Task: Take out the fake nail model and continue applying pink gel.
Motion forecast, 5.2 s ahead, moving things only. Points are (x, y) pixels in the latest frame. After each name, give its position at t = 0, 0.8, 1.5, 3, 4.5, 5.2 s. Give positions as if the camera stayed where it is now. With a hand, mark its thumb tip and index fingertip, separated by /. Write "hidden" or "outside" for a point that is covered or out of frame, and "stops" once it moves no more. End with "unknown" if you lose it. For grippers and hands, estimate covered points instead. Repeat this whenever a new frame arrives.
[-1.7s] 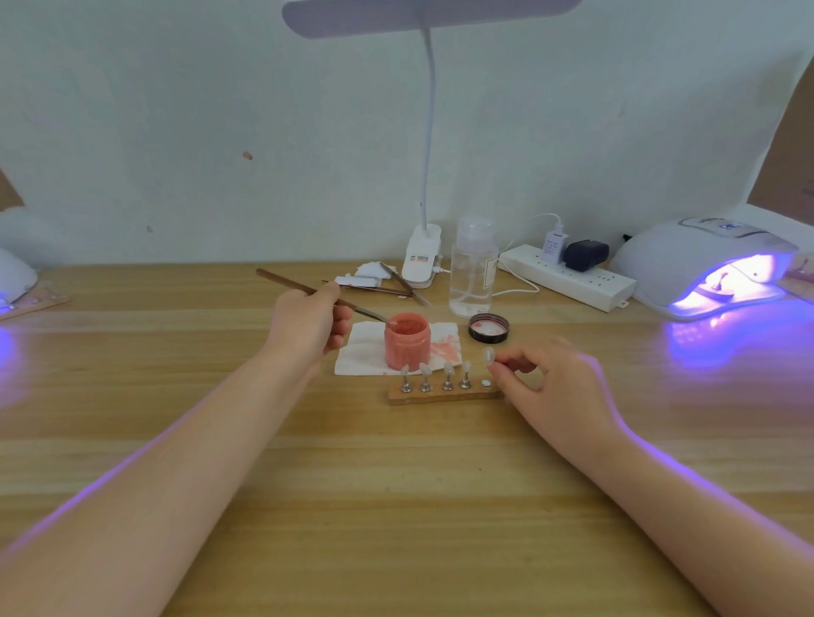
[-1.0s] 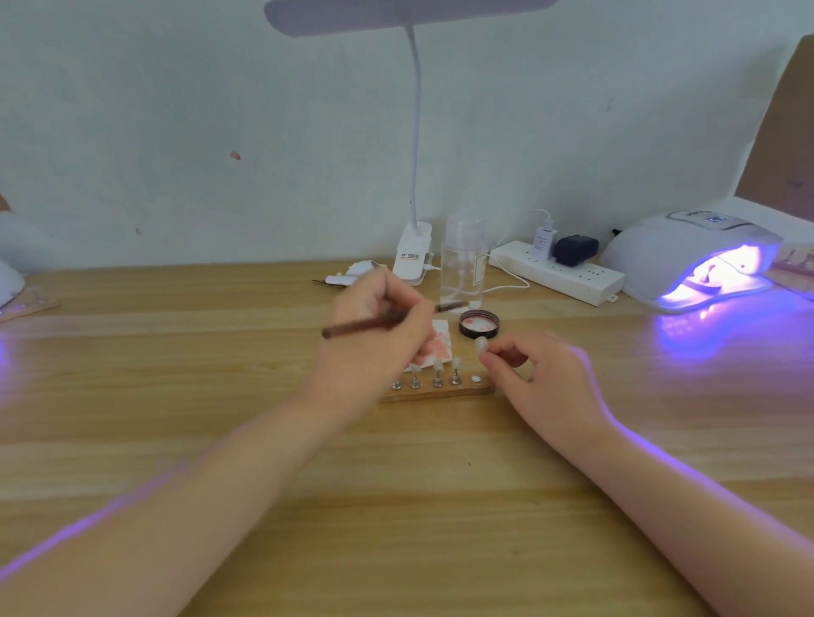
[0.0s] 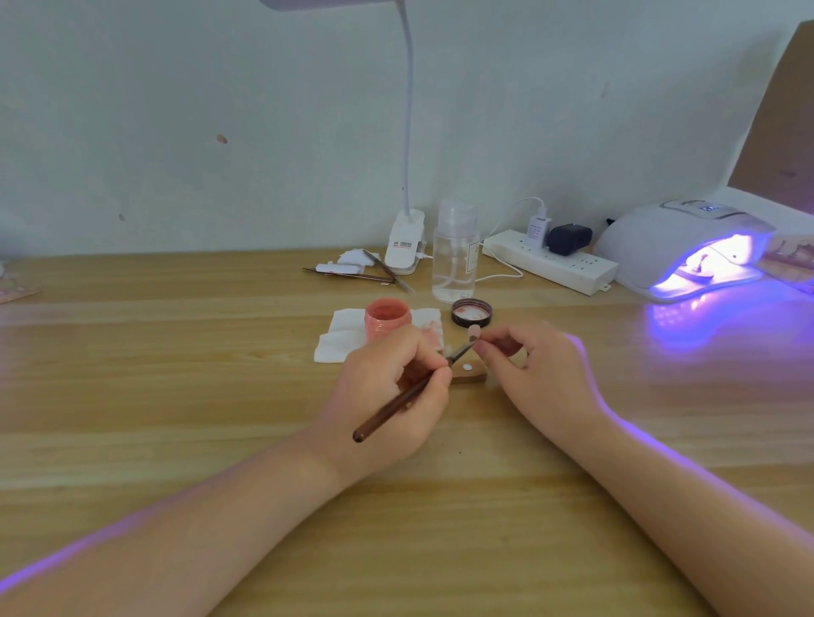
brown nail brush: (415, 388) (410, 379) (416, 377) (400, 369) (296, 277) (289, 291)
left hand: (445, 370)/(442, 376) (440, 360)/(438, 368) (443, 361)/(447, 359) (428, 349)/(428, 367) (312, 282)/(309, 282) (307, 293)/(302, 296)

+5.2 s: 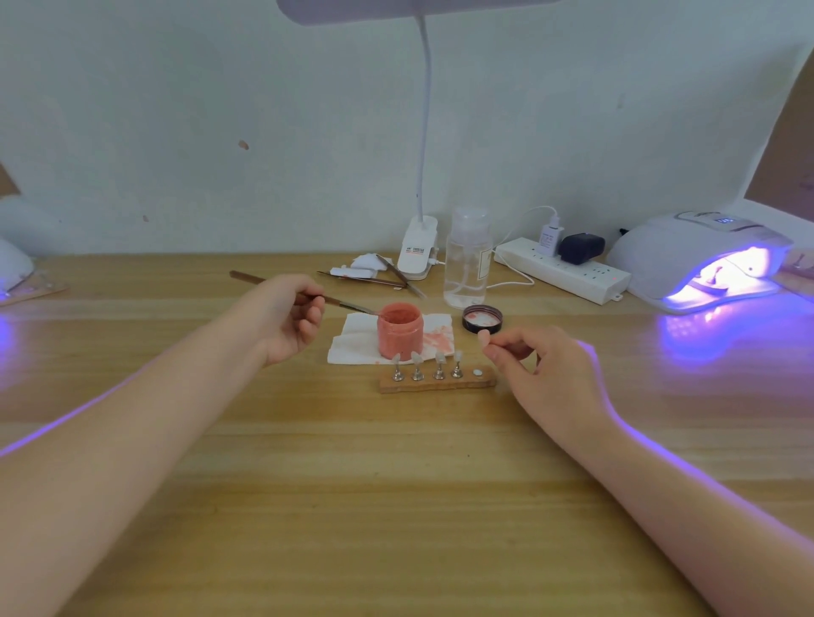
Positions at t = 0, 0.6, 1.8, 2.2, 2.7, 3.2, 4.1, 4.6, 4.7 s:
brown nail brush: (305, 294) (409, 345) (431, 375) (424, 382) (422, 393) (417, 386) (368, 279) (374, 276) (363, 271)
left hand: (322, 296)/(317, 299) (447, 328)/(439, 337) (454, 364)/(454, 364) (453, 365)/(450, 366) (451, 373)/(447, 381) (448, 366)/(440, 379) (395, 277)/(393, 282) (383, 299)/(384, 304) (376, 287)/(377, 291)

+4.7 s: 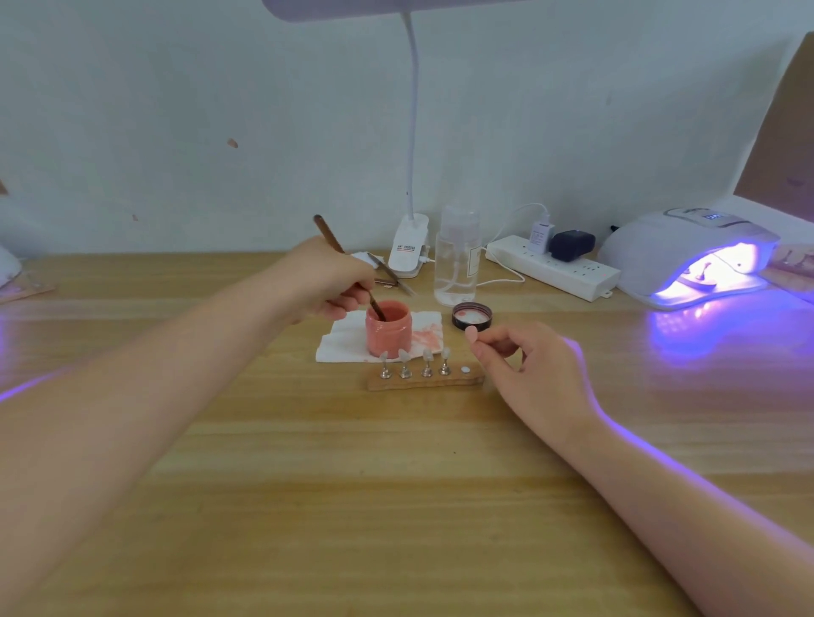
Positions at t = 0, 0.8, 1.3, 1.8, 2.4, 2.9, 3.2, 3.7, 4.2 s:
brown nail brush: (351, 268) (280, 289) (286, 305) (403, 337) (418, 378) (418, 374) (407, 380) (400, 375) (397, 377)
left hand: (364, 285)/(365, 289) (304, 294)/(296, 295) (302, 305)/(297, 306) (434, 317)/(432, 326) (436, 365)/(432, 372) (441, 364)/(442, 373) (432, 362)/(426, 371) (433, 351)/(425, 366) (431, 350)/(422, 372)

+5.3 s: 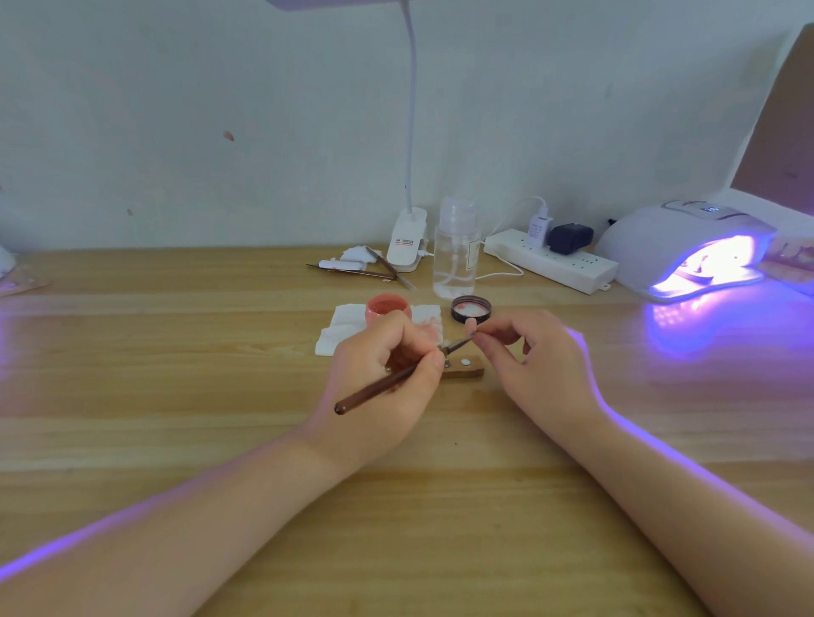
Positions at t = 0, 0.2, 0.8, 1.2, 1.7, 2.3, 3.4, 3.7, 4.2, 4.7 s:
brown nail brush: (404, 374) (400, 372) (397, 363) (397, 369) (392, 364) (396, 356) (388, 362) (370, 346) stops
fake nail on metal stand: (472, 329) (471, 329) (473, 329) (472, 331) (474, 329) (471, 329) (472, 330) (479, 327) (470, 347) (479, 349)
wooden fake nail holder: (452, 369) (452, 369) (452, 369) (452, 369) (452, 369) (452, 369) (452, 369) (452, 369) (452, 369) (434, 368)
left hand: (428, 357)/(426, 367) (427, 353)/(424, 364) (432, 342)/(427, 355) (432, 349)/(424, 366) (431, 338)/(425, 358) (428, 335)/(429, 348) (428, 336)/(418, 356) (397, 317)/(397, 334) stops
right hand: (476, 335)/(474, 335) (477, 336)/(475, 337) (476, 333)/(476, 338) (473, 332)/(472, 338) (473, 331)/(472, 338) (472, 331)/(473, 339) (471, 331)/(472, 339) (475, 328)/(476, 338) (457, 351)/(465, 355) (466, 365)/(473, 344)

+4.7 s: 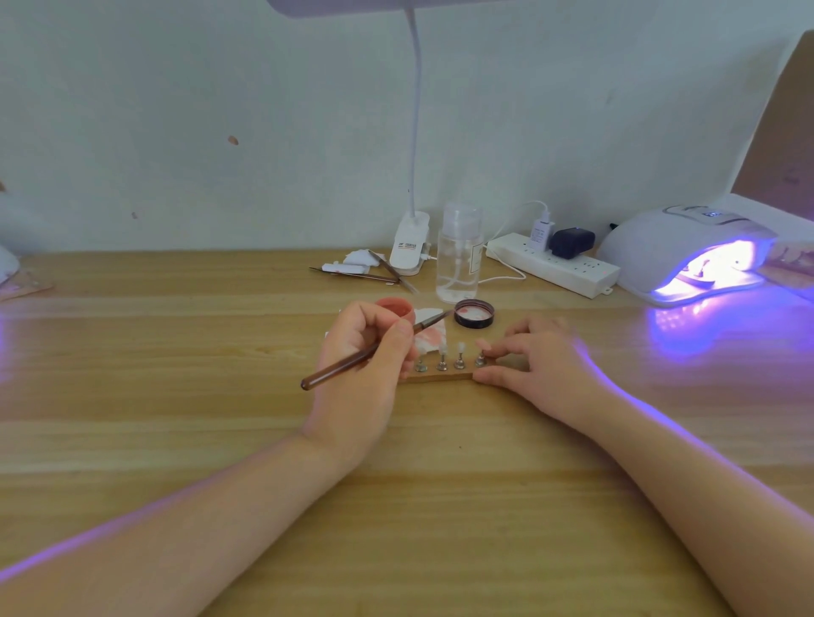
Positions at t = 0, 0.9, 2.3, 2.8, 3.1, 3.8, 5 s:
brown nail brush: (378, 349) (375, 348) (413, 372) (419, 376) (418, 383) (409, 386) (414, 374)
fake nail on metal stand: (460, 356) (483, 346) (483, 335) (479, 330) stops
wooden fake nail holder: (440, 371) (461, 367) stops
left hand: (403, 322)/(404, 336) (399, 322)/(401, 333) (438, 354)/(439, 353) (445, 358)/(446, 351) (443, 363)/(441, 364) (436, 360)/(434, 366) (441, 357)/(441, 358)
right hand: (470, 368)/(476, 348) (479, 355)/(486, 364) (480, 344)/(476, 341) stops

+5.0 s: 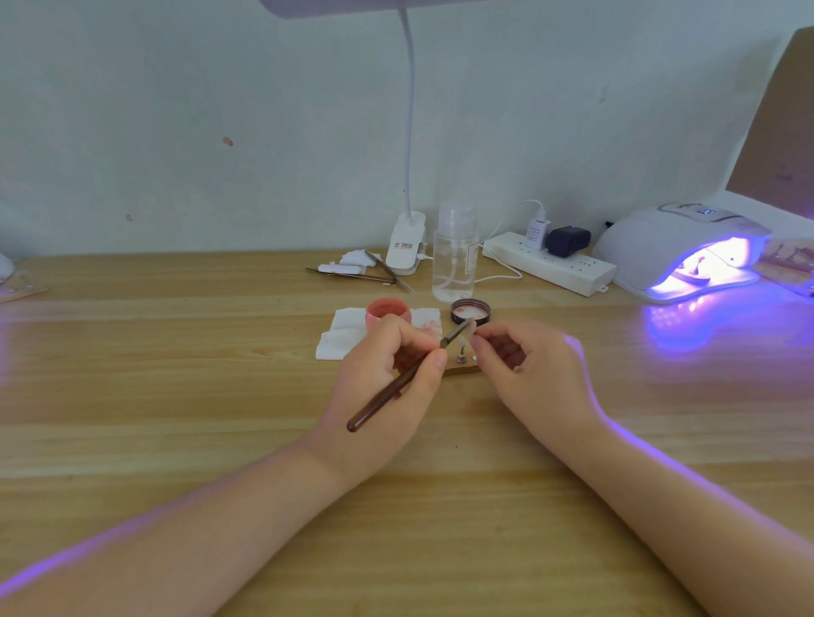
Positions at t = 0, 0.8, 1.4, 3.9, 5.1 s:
brown nail brush: (410, 374) (340, 244) (329, 252) (410, 381) (399, 395)
left hand: (436, 357)/(437, 358) (360, 259)/(355, 262) (349, 265)/(349, 267) (449, 363)/(440, 373) (437, 368)/(431, 375)

